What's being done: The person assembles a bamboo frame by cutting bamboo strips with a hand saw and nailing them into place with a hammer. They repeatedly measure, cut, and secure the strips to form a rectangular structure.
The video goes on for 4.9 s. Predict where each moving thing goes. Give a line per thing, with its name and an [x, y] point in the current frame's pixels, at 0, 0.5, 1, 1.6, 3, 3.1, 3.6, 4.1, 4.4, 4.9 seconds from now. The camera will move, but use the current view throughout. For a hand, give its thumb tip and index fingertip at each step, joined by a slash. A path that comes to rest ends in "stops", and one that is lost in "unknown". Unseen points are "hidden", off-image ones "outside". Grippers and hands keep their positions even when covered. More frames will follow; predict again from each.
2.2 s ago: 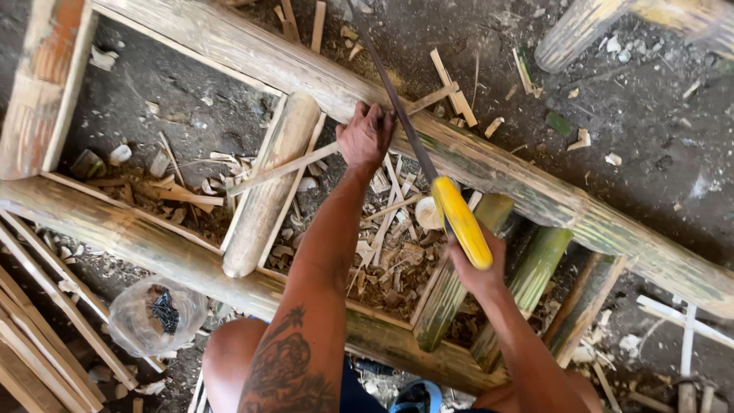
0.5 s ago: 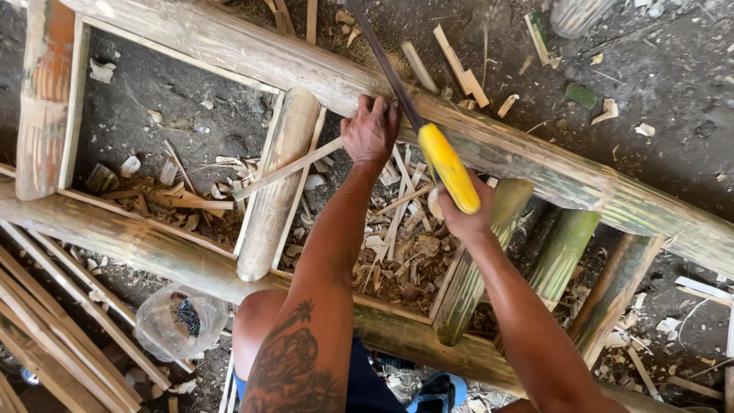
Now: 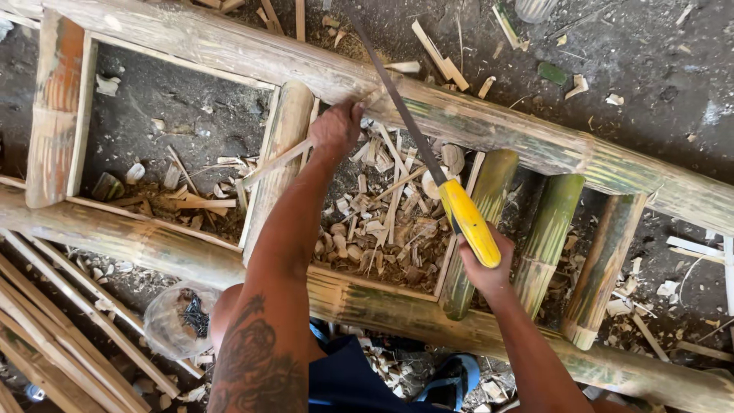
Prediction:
hand saw with yellow handle: [438, 178] [437, 189] [428, 164] [408, 126] [415, 171] [414, 173] [421, 164] [410, 129] [430, 162] [439, 163]
long thin bamboo strip: [307, 145] [319, 140] [318, 141] [317, 142] [329, 118] [322, 124] stops
left hand: [360, 105]/[353, 108] [376, 93]/[358, 126] [377, 95]/[363, 123] [375, 94]/[363, 115] [327, 124]/[340, 139] [360, 111]/[350, 105] [374, 91]/[360, 94] [380, 88]/[364, 99] [379, 82]/[363, 93] [377, 85]/[363, 91]
right hand: [464, 236]/[465, 230] [460, 261]/[461, 256] [449, 219]/[449, 211] [431, 174]/[433, 164] [426, 229]/[426, 220] [426, 234]/[426, 224] [440, 226]/[442, 220] [433, 191]/[435, 186] [456, 219]/[455, 209] [463, 221]/[464, 210]

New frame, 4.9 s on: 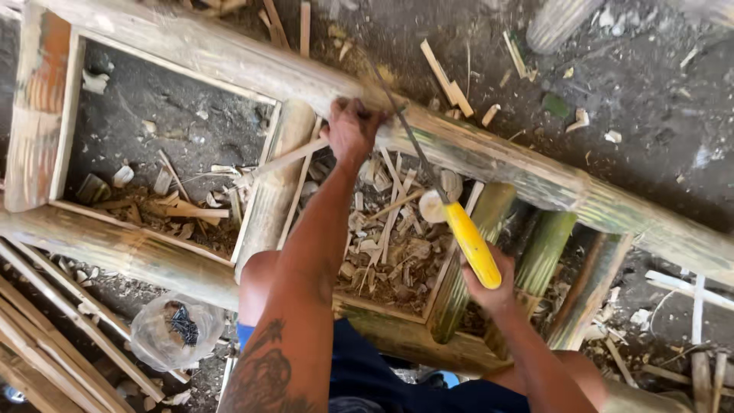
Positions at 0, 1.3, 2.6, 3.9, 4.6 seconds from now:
hand saw with yellow handle: [442, 195] [395, 162] [422, 220] [458, 104] [443, 181]
long thin bamboo strip: [321, 143] [350, 101] [360, 94] [360, 94] [318, 271]
left hand: [384, 106]/[368, 110] [334, 123]/[330, 113] [353, 105]/[333, 125] [350, 107]/[329, 124] [297, 296]/[307, 280]
right hand: [461, 255]/[463, 245] [414, 221]/[414, 213] [447, 281]/[448, 277] [456, 164]/[463, 152] [349, 349]/[355, 342]

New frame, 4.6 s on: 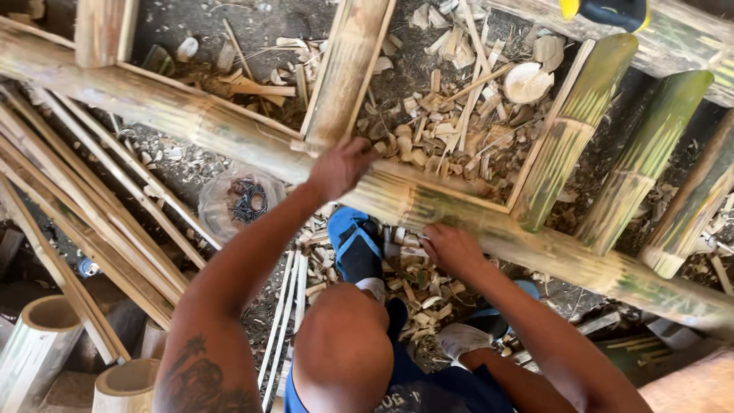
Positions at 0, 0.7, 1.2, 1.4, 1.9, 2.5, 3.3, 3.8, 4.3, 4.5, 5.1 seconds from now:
long thin bamboo strip: [384, 168] [400, 188] [400, 188] [400, 188] [400, 188] [395, 185] [397, 191] [398, 192] [401, 200] [400, 200] [383, 194]
claw hammer: hidden [384, 243] [365, 216] [361, 216] [367, 218] [344, 215] [335, 209] [329, 203] [326, 215] [365, 190] [381, 189]
left hand: [372, 170]/[384, 154] [241, 196]/[240, 196] [248, 212]/[257, 206] [234, 211]/[236, 208] [256, 191]/[256, 184] [297, 178]/[295, 173] [302, 185]/[298, 178] [301, 180]/[296, 173] [304, 184]/[300, 178] [305, 187]/[303, 181] [258, 206]/[253, 205]
right hand: [423, 241]/[429, 235] [392, 261]/[394, 238] [363, 235]/[368, 218] [359, 231]/[360, 215] [362, 231]/[364, 223] [345, 231]/[344, 218] [337, 224]/[338, 213] [333, 219]/[339, 213] [325, 230]/[324, 215] [360, 204]/[367, 185] [377, 202]/[393, 180]

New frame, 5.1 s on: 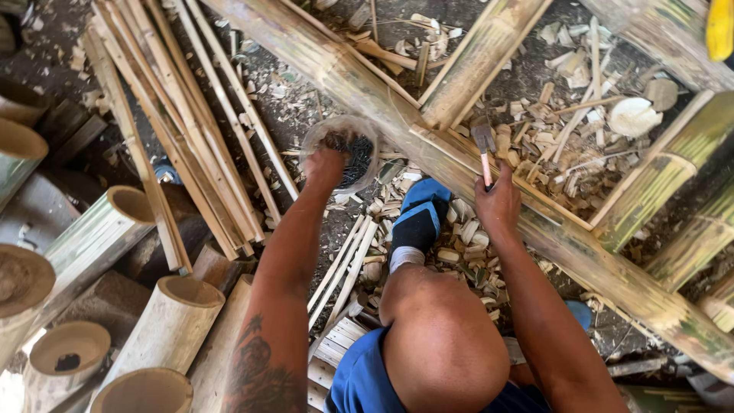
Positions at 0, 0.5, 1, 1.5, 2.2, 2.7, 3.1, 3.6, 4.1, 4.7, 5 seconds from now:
claw hammer: [486, 169] [516, 187] [553, 198] [535, 200] [537, 199] [556, 196] [552, 203] [522, 190] stops
left hand: [342, 161]/[334, 160] [464, 154]/[465, 148] [499, 175]/[499, 171] [498, 178]/[497, 170] [498, 180]/[498, 174] [500, 178]/[501, 175] [498, 183]/[498, 178] [450, 153]/[455, 149] [348, 173]/[342, 163] [343, 140]/[345, 128] [501, 172]/[506, 172]
right hand: [479, 180]/[500, 163] [503, 193]/[513, 194] [547, 216]/[555, 195] [533, 218]/[536, 203] [537, 224]/[537, 222] [544, 222]/[544, 222] [533, 216]/[554, 203] [507, 198]/[513, 191] [505, 195]/[510, 189] stops

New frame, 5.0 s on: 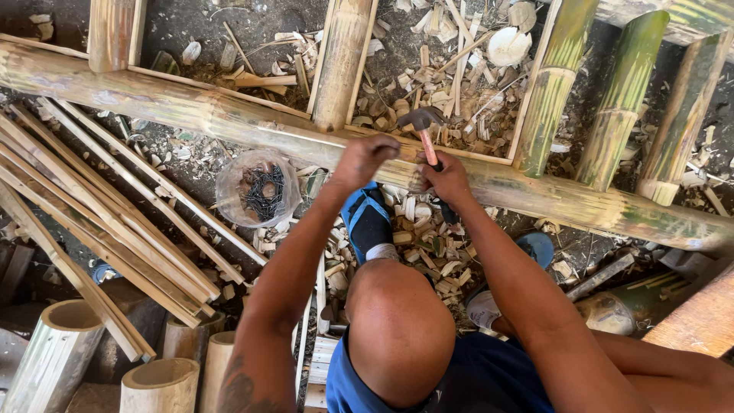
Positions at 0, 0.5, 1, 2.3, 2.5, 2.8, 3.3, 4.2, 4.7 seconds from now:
long thin bamboo strip: [404, 158] [393, 154] [394, 153] [345, 113] [330, 94] [388, 36] outside hidden hidden
claw hammer: [430, 153] [444, 152] [443, 165] [502, 74] [517, 40] outside hidden hidden hidden
left hand: [397, 148]/[401, 146] [415, 153]/[413, 149] [416, 157]/[413, 154] [442, 107]/[434, 99] [434, 101]/[427, 97] outside unknown
right hand: [420, 168]/[419, 158] [445, 169]/[451, 135] [457, 191]/[450, 145] [496, 88]/[508, 57] [509, 43]/[523, 14] outside unknown

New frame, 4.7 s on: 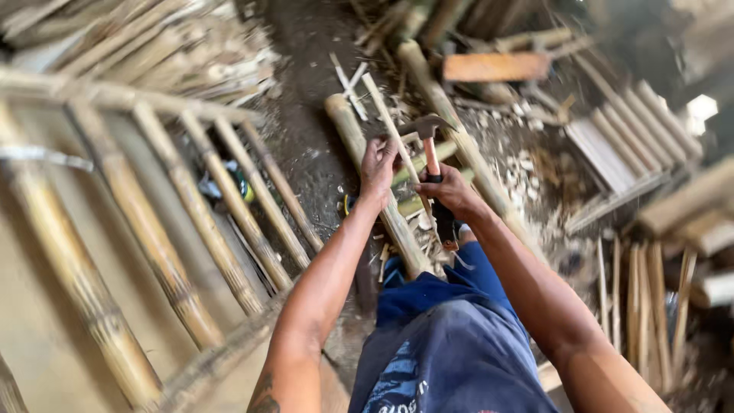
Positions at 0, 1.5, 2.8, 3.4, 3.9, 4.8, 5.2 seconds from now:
long thin bamboo strip: [399, 146] [427, 253] stops
claw hammer: [432, 163] [468, 289] [473, 289] [468, 283] [440, 238] [452, 243] [426, 233]
left hand: [391, 139]/[391, 137] [433, 264]/[434, 260] [434, 265]/[432, 261] [432, 266]/[430, 263] [433, 265]/[431, 262] [434, 264]/[434, 262] [426, 251]/[420, 249]
right hand: [415, 187]/[423, 178] [459, 286]/[461, 287] [473, 288]/[471, 287] [466, 283]/[465, 283] [440, 233]/[442, 230] [451, 244]/[454, 237] [429, 236]/[424, 226]

